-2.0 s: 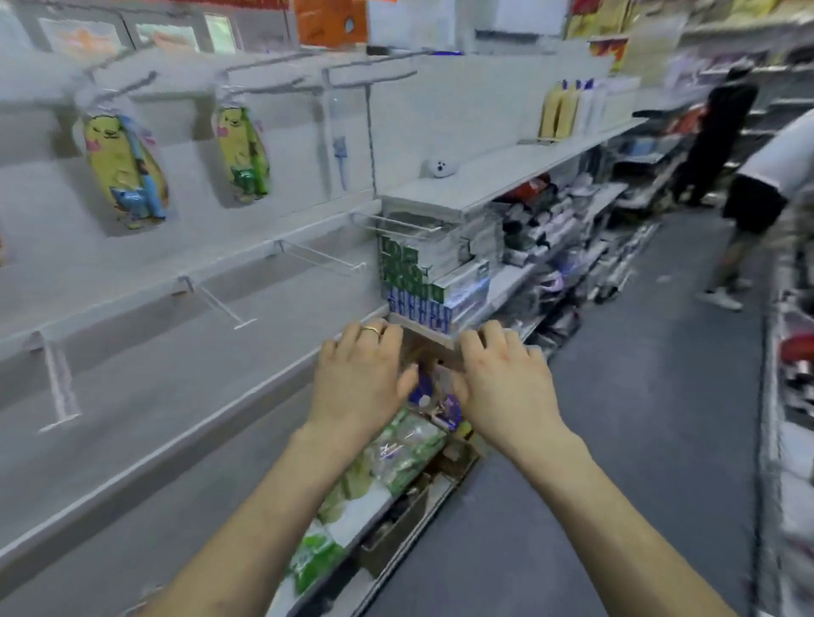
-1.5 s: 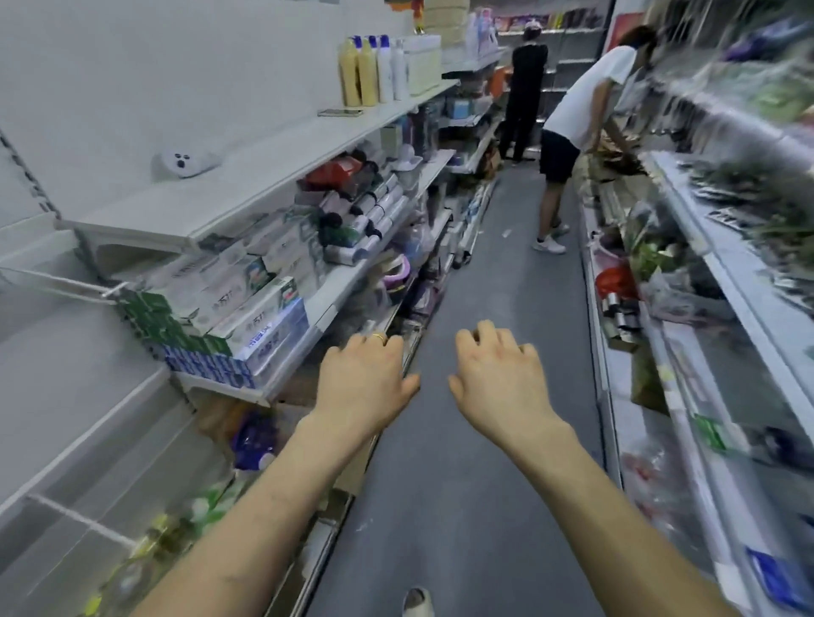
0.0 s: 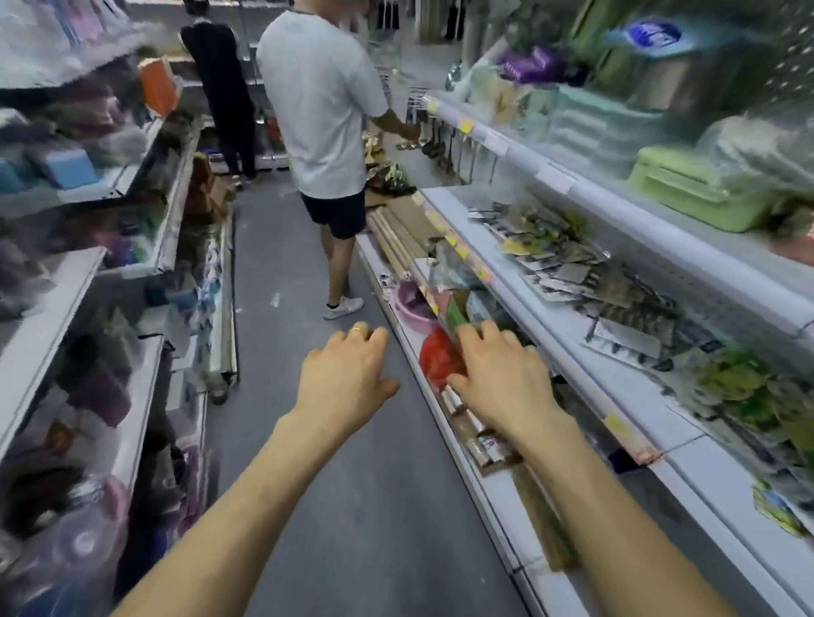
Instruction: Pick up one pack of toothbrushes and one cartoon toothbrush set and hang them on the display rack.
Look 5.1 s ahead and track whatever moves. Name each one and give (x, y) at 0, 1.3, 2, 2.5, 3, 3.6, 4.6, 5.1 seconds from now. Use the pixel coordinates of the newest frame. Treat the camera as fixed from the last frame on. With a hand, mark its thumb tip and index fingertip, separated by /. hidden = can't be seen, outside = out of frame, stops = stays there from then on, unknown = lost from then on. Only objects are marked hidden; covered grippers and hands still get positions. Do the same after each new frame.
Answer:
white six-pack of toothbrushes: hidden (580, 264) (578, 267) (577, 281) (546, 288) (521, 279) (540, 302) (594, 423)
yellow cartoon toothbrush set with blue keychain: hidden (523, 232) (523, 232) (523, 235) (524, 237) (508, 228) (514, 279) (577, 359)
left hand: (396, 380)/(379, 342) (483, 243)/(485, 235) (502, 250)/(503, 241) (511, 248)/(508, 241) (512, 249)/(506, 245) (493, 234)/(491, 231) (526, 273)/(536, 281) (594, 362)/(610, 378)
right hand: (448, 376)/(465, 340) (551, 286)/(567, 295) (578, 288)/(583, 290) (577, 308)/(586, 311) (567, 315)/(571, 316) (528, 301)/(552, 302) (536, 338)/(556, 341) (560, 474)/(582, 492)

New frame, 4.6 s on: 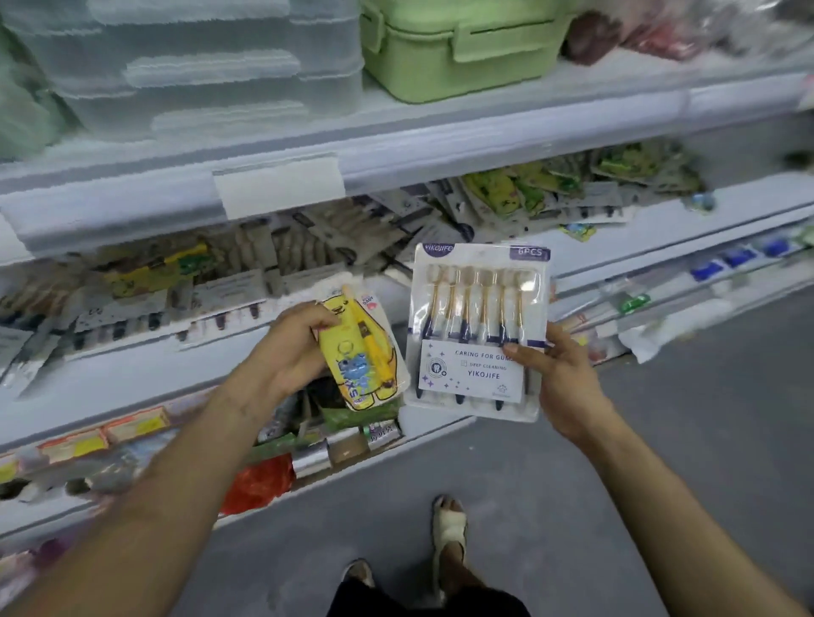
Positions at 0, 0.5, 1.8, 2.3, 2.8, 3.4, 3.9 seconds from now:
white six-pack of toothbrushes: (477, 329) (743, 341) outside outside outside outside outside
yellow cartoon toothbrush set with blue keychain: (360, 349) (593, 319) outside outside outside outside outside
left hand: (341, 324)/(349, 314) (596, 302)/(589, 293) outside outside outside outside outside
right hand: (508, 353)/(509, 329) (757, 389)/(766, 374) outside outside outside outside outside

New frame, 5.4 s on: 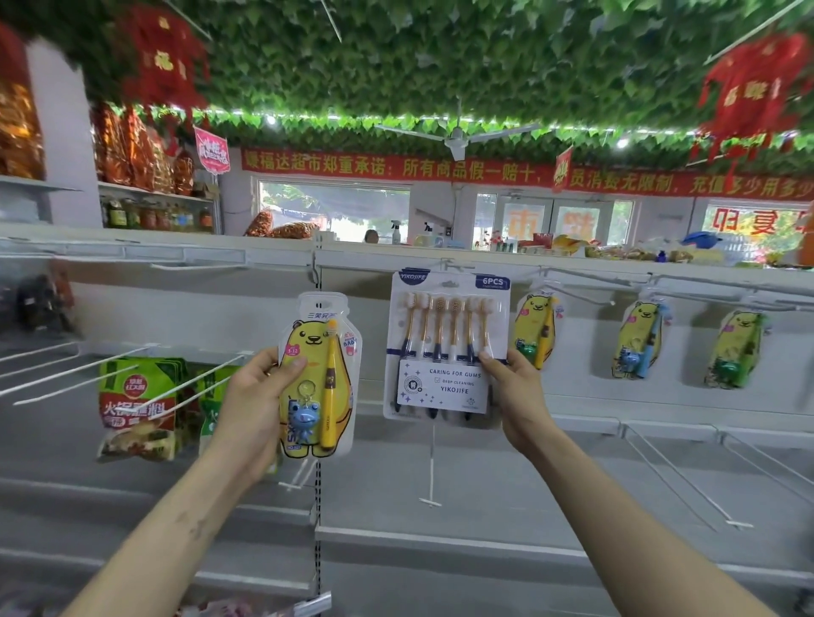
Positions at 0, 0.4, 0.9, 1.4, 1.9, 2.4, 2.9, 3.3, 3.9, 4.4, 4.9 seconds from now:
yellow cartoon toothbrush set with blue keychain: (318, 377) (314, 388) (405, 427) (676, 463) (680, 413) (628, 374) (594, 355) (560, 332) (549, 327) (551, 325) hidden
left hand: (304, 362)/(308, 356) (299, 371)/(306, 364) (391, 412)/(396, 403) (629, 437)/(625, 428) (618, 389)/(621, 398) (582, 354)/(584, 373) (565, 345)/(555, 354) (537, 359)/(528, 345) (546, 360)/(529, 334) (571, 381)/(555, 350) outside
right hand: (480, 353)/(479, 351) (485, 360)/(483, 365) (498, 413)/(491, 407) (687, 448)/(669, 436) (688, 384)/(667, 391) (641, 354)/(625, 364) (611, 343)/(602, 357) (574, 322)/(566, 333) (564, 317)/(559, 327) (591, 350)/(593, 353) outside

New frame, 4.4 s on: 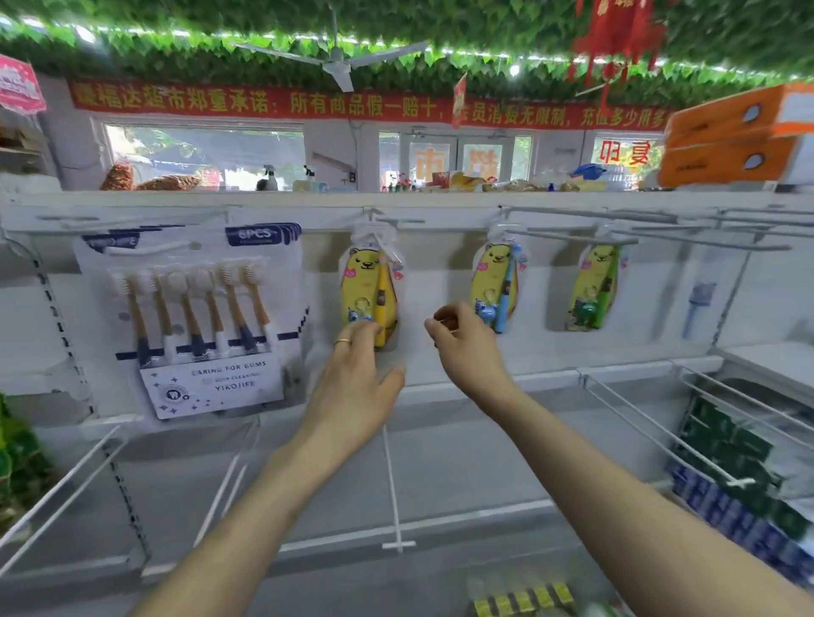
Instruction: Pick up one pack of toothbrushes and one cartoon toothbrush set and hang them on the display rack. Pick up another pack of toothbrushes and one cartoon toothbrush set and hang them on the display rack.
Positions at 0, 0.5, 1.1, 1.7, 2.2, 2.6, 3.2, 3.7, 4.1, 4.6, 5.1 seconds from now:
left hand: (398, 364)/(380, 323) outside/(813, 454) outside unknown
right hand: (429, 317)/(435, 317) outside outside unknown

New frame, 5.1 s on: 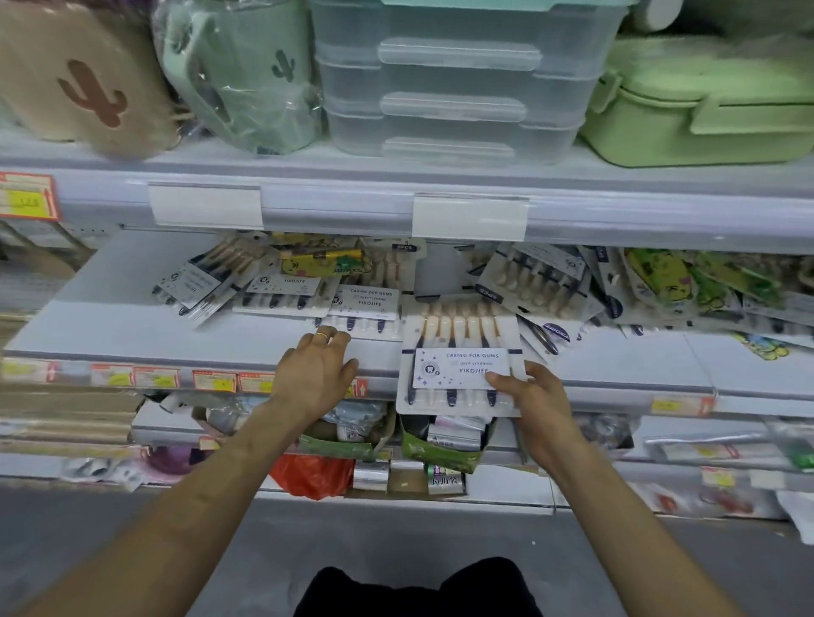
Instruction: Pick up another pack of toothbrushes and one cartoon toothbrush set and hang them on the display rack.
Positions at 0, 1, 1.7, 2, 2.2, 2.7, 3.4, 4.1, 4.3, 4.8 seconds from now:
white six-pack of toothbrushes: (460, 354) (437, 346) (466, 334) (454, 339) (445, 340) (460, 343) (520, 378) outside outside outside
yellow cartoon toothbrush set with green keychain: (322, 262) (322, 262) (322, 262) (322, 262) (322, 262) (322, 266) (383, 331) (793, 436) outside outside
left hand: (352, 360)/(341, 338) (353, 352)/(345, 327) (305, 320)/(303, 310) (283, 307)/(250, 305) (276, 296)/(245, 290) (272, 262)/(264, 262) (348, 293)/(355, 292) outside outside outside
right hand: (482, 379)/(498, 365) (471, 386)/(483, 364) (497, 378)/(511, 357) (485, 370)/(501, 353) (473, 380)/(486, 357) (489, 377)/(506, 359) (547, 430)/(565, 408) outside outside outside

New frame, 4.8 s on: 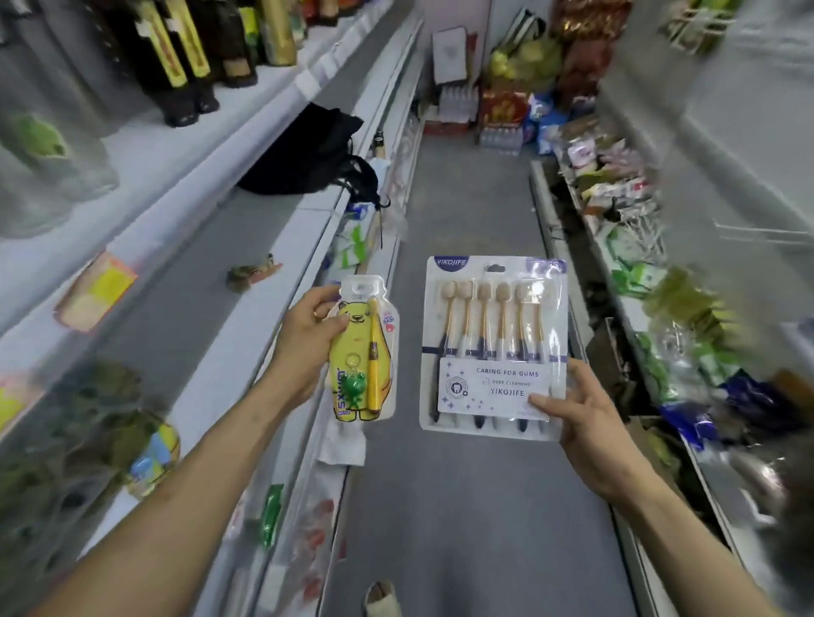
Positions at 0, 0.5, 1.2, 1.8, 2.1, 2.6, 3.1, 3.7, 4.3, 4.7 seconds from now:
white six-pack of toothbrushes: (495, 346) (574, 195) (608, 77) (670, 8) outside outside outside outside outside outside
yellow cartoon toothbrush set with green keychain: (361, 351) (468, 205) (535, 82) (612, 17) outside outside outside outside outside outside
left hand: (343, 320)/(345, 292) (465, 164)/(470, 147) (535, 46)/(543, 30) outside outside outside outside outside outside outside
right hand: (532, 403)/(538, 369) (588, 236)/(602, 217) (611, 106)/(623, 96) (664, 37)/(682, 22) (686, 7)/outside outside outside outside outside outside

